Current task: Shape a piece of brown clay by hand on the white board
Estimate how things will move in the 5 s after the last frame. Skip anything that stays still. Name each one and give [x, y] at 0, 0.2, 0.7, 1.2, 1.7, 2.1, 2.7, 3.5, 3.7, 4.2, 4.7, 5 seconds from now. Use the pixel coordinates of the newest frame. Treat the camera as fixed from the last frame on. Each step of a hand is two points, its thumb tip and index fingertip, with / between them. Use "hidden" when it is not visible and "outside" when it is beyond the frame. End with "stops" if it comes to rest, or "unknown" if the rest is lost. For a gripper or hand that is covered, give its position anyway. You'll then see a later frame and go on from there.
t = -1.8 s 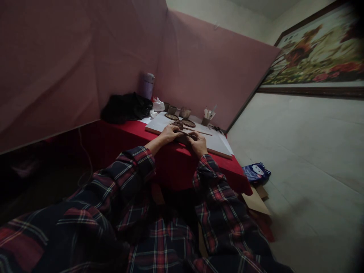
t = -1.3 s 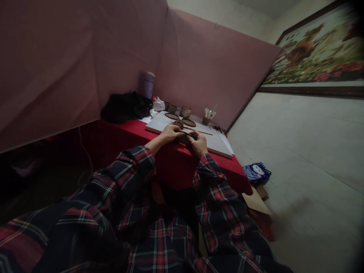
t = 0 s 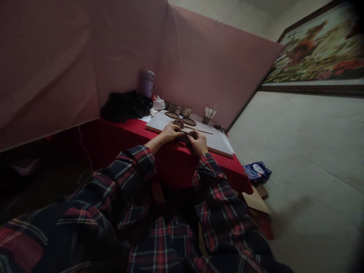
left hand: [185, 134]/[183, 135] [185, 134]/[183, 135] [184, 134]/[183, 135] [184, 134]/[183, 135] [185, 134]/[183, 135] [185, 134]/[183, 135] [184, 132]/[184, 133] [176, 131]/[181, 128] stops

